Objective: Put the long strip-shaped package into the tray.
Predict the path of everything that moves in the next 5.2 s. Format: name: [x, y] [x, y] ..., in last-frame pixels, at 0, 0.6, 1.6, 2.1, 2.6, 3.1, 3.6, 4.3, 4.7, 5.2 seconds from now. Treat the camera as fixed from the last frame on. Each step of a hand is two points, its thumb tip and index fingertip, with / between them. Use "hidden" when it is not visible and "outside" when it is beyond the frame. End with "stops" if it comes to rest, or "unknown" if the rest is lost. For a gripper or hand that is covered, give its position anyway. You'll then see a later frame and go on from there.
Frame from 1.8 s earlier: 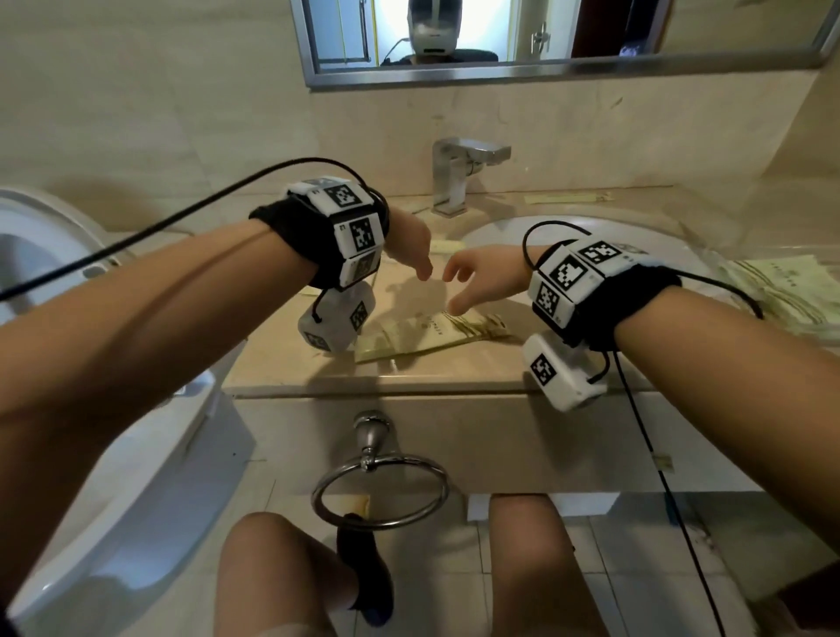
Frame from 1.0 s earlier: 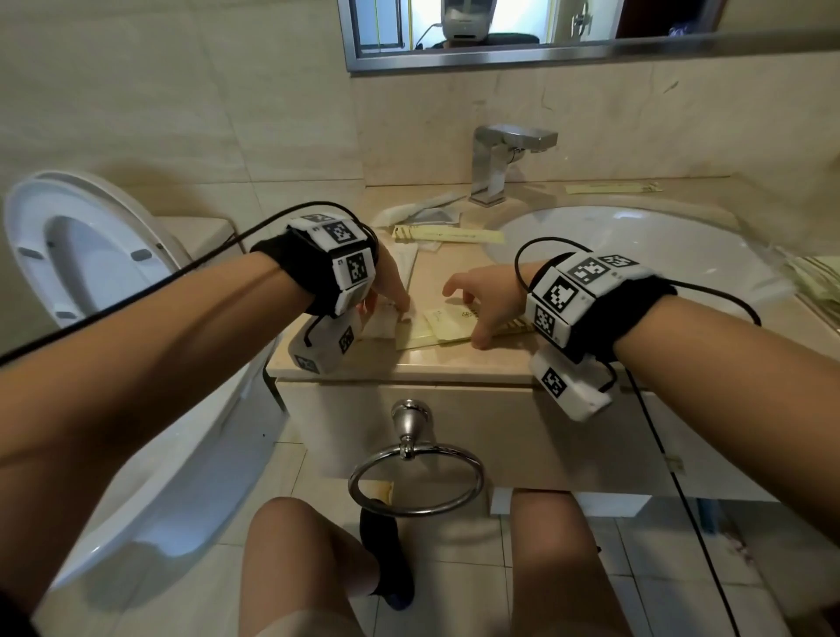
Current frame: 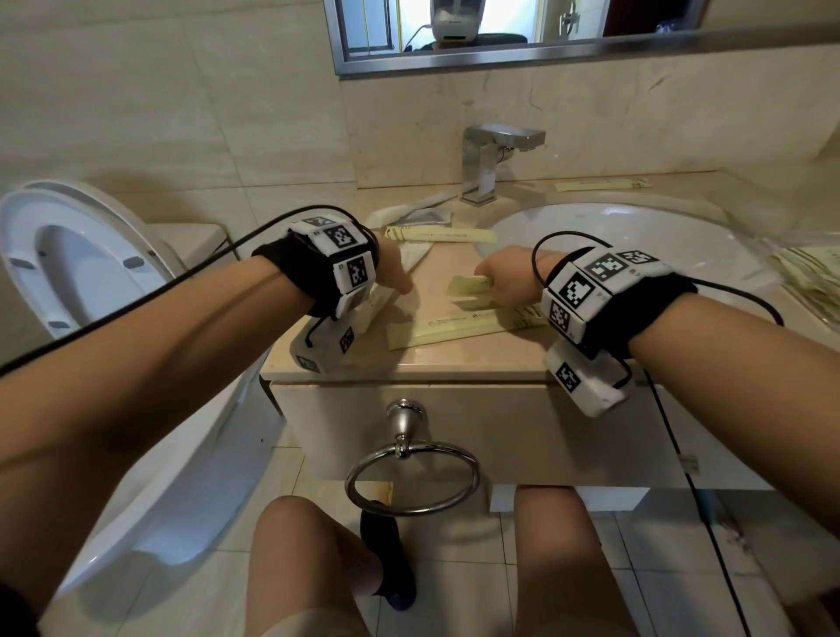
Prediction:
small yellow striped sachet: [471, 286] [513, 274] [671, 257] [775, 233] outside outside outside outside outside outside
long yellow strip package: [462, 326] [475, 323] [600, 277] [722, 243] outside outside outside outside outside outside
left hand: [404, 288]/[373, 277] [462, 332]/[433, 307] [565, 264]/[550, 253] [665, 225]/[640, 224] [767, 196]/[773, 188] outside outside outside/[829, 180] outside outside
right hand: [488, 292]/[481, 293] [538, 280]/[536, 279] [695, 272]/[690, 273] [800, 253]/[782, 255] outside outside outside outside outside outside

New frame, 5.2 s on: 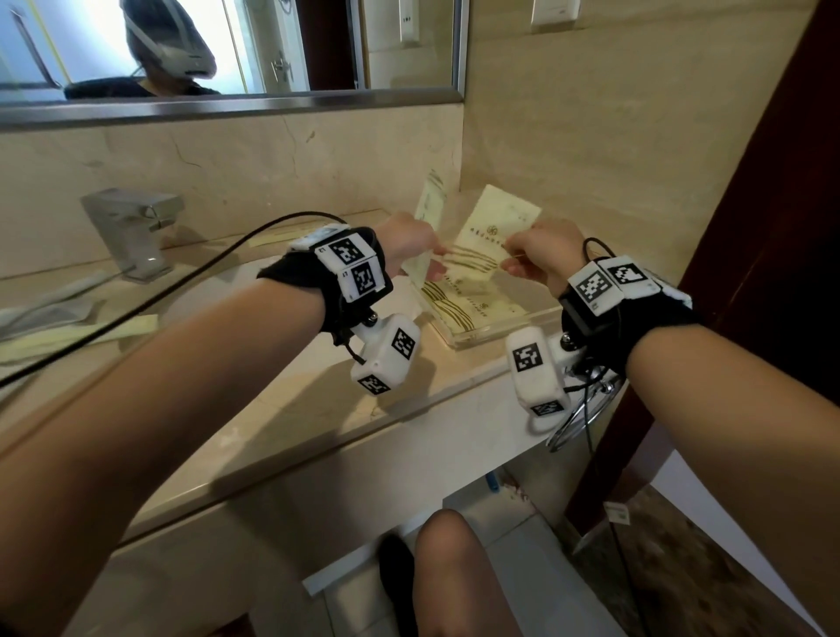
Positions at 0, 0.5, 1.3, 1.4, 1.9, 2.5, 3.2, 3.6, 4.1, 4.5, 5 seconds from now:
small yellow striped sachet: [492, 232] [473, 231] [455, 275] stops
long yellow strip package: [425, 223] [431, 236] [418, 226] [420, 228] [434, 224] [455, 237] [470, 242] [467, 232] [468, 221] [462, 216] [516, 215]
left hand: [439, 248]/[434, 247] [436, 256]/[423, 238] [398, 230]/[406, 226] [398, 228]/[408, 222] [431, 233]/[434, 254] [431, 237]/[443, 249] [425, 263]/[438, 246] [390, 234]/[409, 217] [390, 217]/[402, 199] [399, 169]/[404, 151] [490, 184]/[469, 181]
right hand: [508, 248]/[510, 245] [482, 252]/[482, 256] [478, 272]/[490, 273] [482, 279]/[490, 284] [474, 201]/[473, 188] [509, 197]/[515, 196] [529, 206]/[531, 199] [531, 216]/[538, 215] [534, 210]/[536, 208] [518, 244]/[514, 234] [506, 248]/[507, 247]

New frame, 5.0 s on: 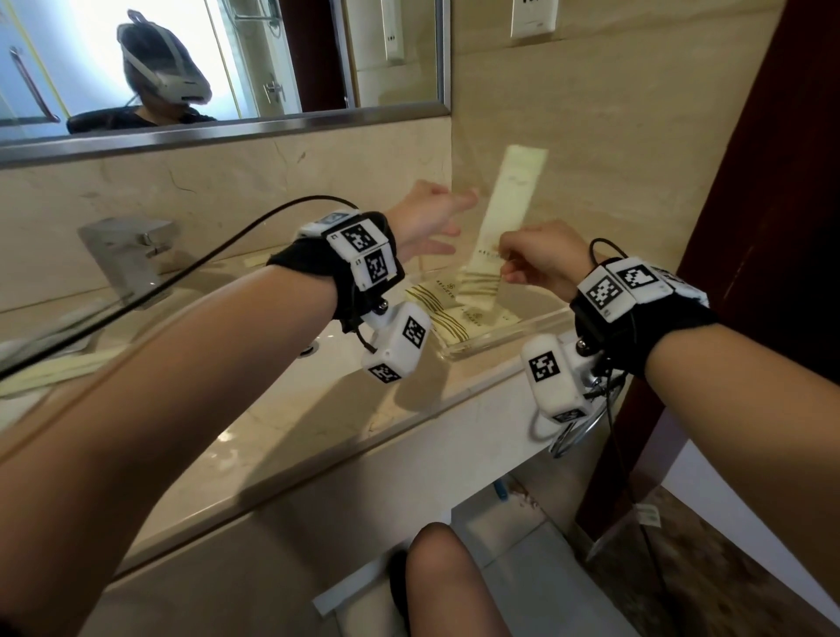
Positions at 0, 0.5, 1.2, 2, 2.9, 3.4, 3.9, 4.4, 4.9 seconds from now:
small yellow striped sachet: [438, 294] [438, 294] [438, 294] [438, 294] [438, 294] [438, 294] [438, 294] [462, 287] [466, 290]
long yellow strip package: [503, 226] [528, 228] [462, 258] [480, 255] [504, 251] [528, 287] [518, 287] [510, 236] [472, 239]
left hand: [475, 196]/[455, 194] [457, 253]/[461, 257] [404, 285]/[403, 280] [450, 267]/[457, 261] [462, 316]/[471, 295] [463, 316]/[476, 296] [463, 316]/[475, 297] [449, 304]/[437, 287] [446, 318]/[439, 313]
right hand: [495, 258]/[496, 257] [575, 213]/[582, 208] [505, 240]/[507, 247] [511, 243]/[511, 247] [558, 246]/[557, 250] [575, 281]/[584, 291] [553, 287]/[568, 293] [553, 258]/[560, 263] [513, 236]/[510, 241]

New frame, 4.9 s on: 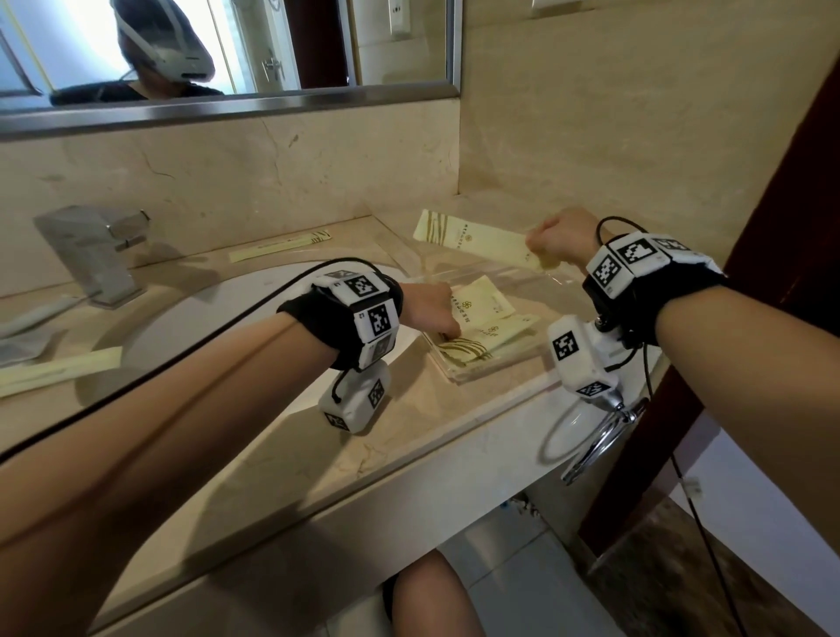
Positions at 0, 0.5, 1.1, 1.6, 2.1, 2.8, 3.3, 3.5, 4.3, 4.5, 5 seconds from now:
small yellow striped sachet: [476, 305] [471, 287] [531, 256] [571, 302] [534, 315] stops
long yellow strip package: [483, 240] [507, 234] [556, 182] [556, 210] [471, 276] [491, 295] stops
left hand: [451, 330]/[443, 324] [454, 319]/[446, 319] [492, 279]/[499, 280] [514, 289]/[511, 280] [433, 275]/[441, 280] [525, 329]/[514, 301] [495, 348]/[487, 307] [489, 330]/[484, 307] [488, 329]/[478, 305] [491, 340]/[484, 309] [452, 315]/[473, 312]
right hand: [530, 238]/[525, 243] [556, 245]/[558, 253] [592, 217]/[583, 218] [585, 240]/[584, 239] [503, 256]/[513, 256] [543, 279]/[551, 275] [544, 302]/[541, 306] [541, 302]/[536, 307] [530, 285]/[528, 287] [527, 298]/[520, 309] [527, 300]/[524, 306]

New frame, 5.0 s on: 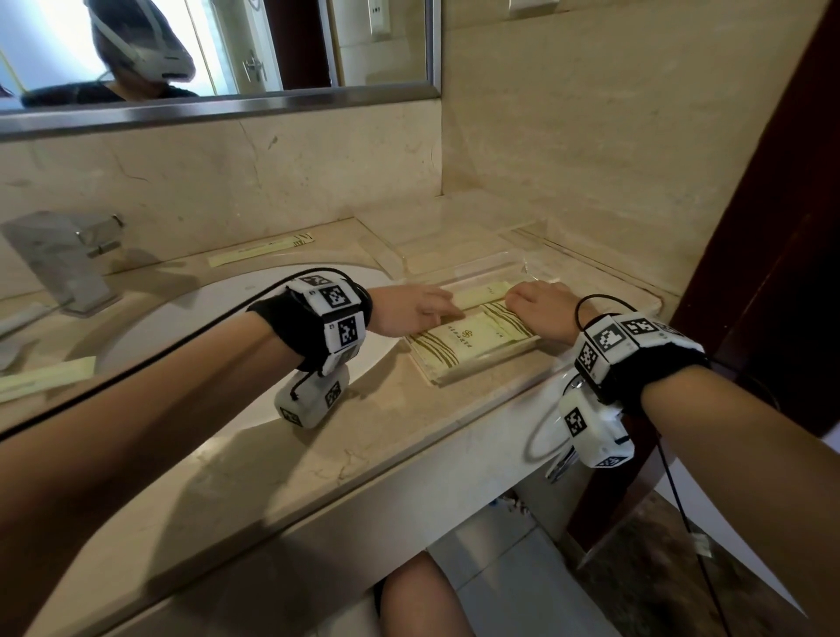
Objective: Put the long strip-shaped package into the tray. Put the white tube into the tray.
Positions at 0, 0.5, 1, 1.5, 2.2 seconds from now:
left hand: [434, 317]/[456, 313] [419, 315]/[450, 318] [413, 293]/[433, 302] [395, 229]/[408, 240] [298, 221]/[320, 238]
right hand: [509, 300]/[506, 306] [508, 298]/[509, 314] [522, 272]/[512, 286] [440, 248]/[433, 253] [347, 254]/[343, 269]

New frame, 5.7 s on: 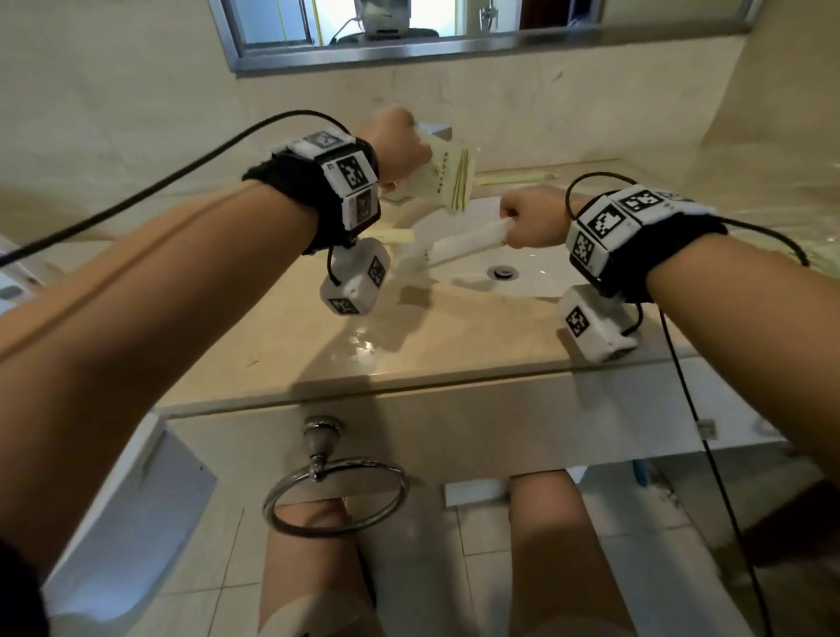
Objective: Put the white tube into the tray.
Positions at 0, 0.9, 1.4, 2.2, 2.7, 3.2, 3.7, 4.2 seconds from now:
small yellow striped sachet: [440, 175] [649, 216] [723, 222] [811, 204] [786, 243] outside outside outside
white tube package: [469, 242] [792, 87] outside outside outside outside outside outside
left hand: [425, 138]/[416, 130] [674, 162]/[672, 159] [770, 168]/[767, 166] [782, 196]/[779, 195] [744, 235]/[763, 236] [822, 223]/outside outside outside
right hand: [517, 232]/[511, 226] [723, 174]/[739, 176] [780, 184]/[823, 172] outside outside outside outside outside

